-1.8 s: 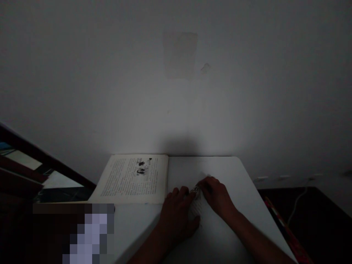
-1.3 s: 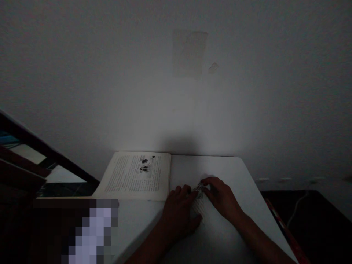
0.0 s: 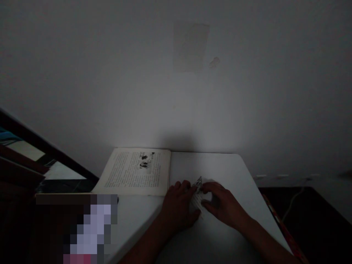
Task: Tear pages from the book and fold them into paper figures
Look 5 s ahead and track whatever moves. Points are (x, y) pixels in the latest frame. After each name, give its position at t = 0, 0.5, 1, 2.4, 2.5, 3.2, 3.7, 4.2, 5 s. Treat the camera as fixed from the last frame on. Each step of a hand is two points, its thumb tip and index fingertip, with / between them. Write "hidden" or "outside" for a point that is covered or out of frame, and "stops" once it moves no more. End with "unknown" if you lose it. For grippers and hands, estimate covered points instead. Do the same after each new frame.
folded printed book page: (197, 197) (197, 197) (197, 196) (198, 208) (199, 204) (200, 196) (197, 187) (195, 182) (198, 188)
left hand: (198, 215)/(199, 188) (198, 215)/(199, 188) (199, 211)/(197, 189) (198, 192)/(199, 197) (199, 192)/(200, 195) (197, 189)/(198, 192) (192, 184)/(194, 191) (190, 181)/(192, 186) (203, 202)/(200, 179)
right hand: (206, 202)/(203, 193) (207, 218)/(200, 192) (202, 191)/(201, 177) (201, 195)/(200, 191) (202, 193)/(203, 194) (202, 193)/(201, 193) (200, 197)/(198, 193) (200, 198)/(202, 198) (201, 196)/(197, 186)

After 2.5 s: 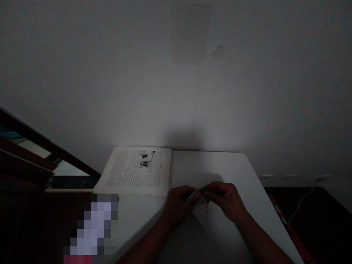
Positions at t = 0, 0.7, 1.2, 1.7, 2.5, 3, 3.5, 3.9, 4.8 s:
folded printed book page: (200, 207) (202, 198) (199, 188) (196, 183) (200, 189) (198, 187) (202, 190) (203, 196) (195, 188)
left hand: (200, 194)/(201, 197) (198, 191)/(200, 193) (193, 185)/(196, 192) (191, 182)/(193, 187) (204, 205)/(202, 179) (200, 200)/(196, 177) (199, 200)/(194, 178) (194, 191)/(196, 184) (186, 180)/(186, 185)
right hand: (203, 195)/(204, 196) (203, 194)/(202, 194) (202, 199)/(200, 195) (201, 201)/(203, 200) (203, 199)/(199, 187) (204, 195)/(204, 186) (204, 201)/(203, 212) (206, 205)/(193, 196) (205, 200)/(202, 180)

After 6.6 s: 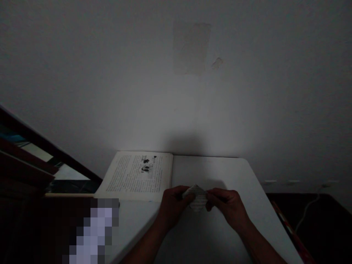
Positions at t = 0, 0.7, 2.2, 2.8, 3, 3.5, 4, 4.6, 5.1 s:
folded printed book page: (197, 198) (199, 201) (202, 198) (200, 202) (201, 203) (204, 210) (206, 212) (203, 208) (202, 201)
left hand: (194, 196)/(195, 191) (198, 200)/(201, 200) (196, 201)/(197, 197) (192, 196)/(193, 199) (194, 196)/(195, 199) (200, 207)/(202, 209) (203, 207)/(205, 211) (200, 202)/(198, 208) (199, 198)/(200, 212)
right hand: (207, 195)/(202, 196) (208, 196)/(203, 197) (211, 195)/(208, 200) (208, 198)/(209, 202) (211, 196)/(212, 204) (208, 199)/(209, 201) (206, 204)/(206, 210) (203, 205)/(204, 213) (207, 198)/(207, 205)

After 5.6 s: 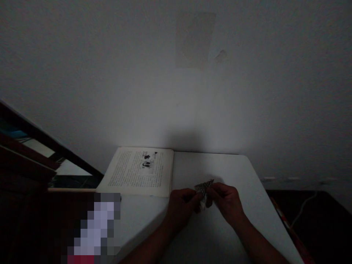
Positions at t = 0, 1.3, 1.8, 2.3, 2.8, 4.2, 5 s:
folded printed book page: (203, 191) (205, 187) (204, 188) (203, 189) (201, 187) (202, 199) (201, 202)
left hand: (202, 194)/(202, 208) (205, 197)/(202, 212) (205, 195)/(206, 210) (201, 192)/(199, 204) (200, 191)/(197, 204) (201, 196)/(200, 199) (200, 195)/(199, 200)

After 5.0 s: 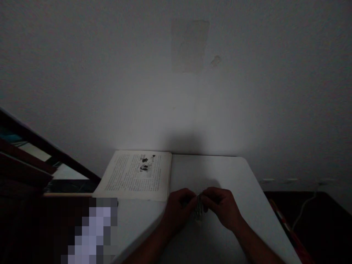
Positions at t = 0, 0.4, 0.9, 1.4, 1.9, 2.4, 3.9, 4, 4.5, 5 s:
folded printed book page: (199, 206) (197, 209) (197, 202) (200, 194) (198, 194) (199, 193) (197, 188) (197, 188) (199, 193) (197, 198)
left hand: (198, 199)/(197, 204) (195, 197)/(194, 204) (195, 194)/(198, 198) (189, 187)/(200, 197) (199, 198)/(197, 197) (196, 196)/(195, 197) (193, 197)/(193, 193) (193, 195)/(193, 194) (196, 195)/(196, 191) (195, 192)/(196, 198)
right hand: (201, 198)/(201, 201) (199, 198)/(198, 199) (202, 194)/(200, 196) (204, 191)/(204, 196) (203, 198)/(196, 191) (203, 198)/(201, 193) (206, 194)/(204, 190) (206, 192)/(205, 192) (206, 194)/(208, 184) (202, 198)/(201, 194)

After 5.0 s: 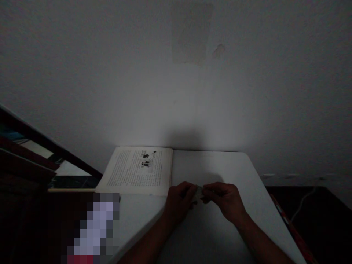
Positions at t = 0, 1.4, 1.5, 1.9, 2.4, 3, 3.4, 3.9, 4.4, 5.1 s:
folded printed book page: (199, 193) (199, 191) (200, 190) (202, 189) (203, 197) (200, 198) (200, 196) (201, 191) (199, 181) (203, 198)
left hand: (196, 187)/(198, 193) (193, 185)/(195, 190) (192, 183)/(192, 193) (197, 189)/(194, 199) (199, 191)/(200, 193) (200, 192)/(199, 189) (198, 190)/(198, 185) (195, 190)/(197, 190) (190, 190)/(196, 178) (196, 199)/(197, 198)
right hand: (203, 192)/(203, 189) (206, 193)/(203, 185) (205, 194)/(204, 185) (209, 188)/(208, 177) (203, 193)/(201, 185) (203, 192)/(200, 185) (204, 191)/(201, 184) (208, 190)/(206, 190) (208, 188)/(212, 169) (206, 192)/(203, 182)

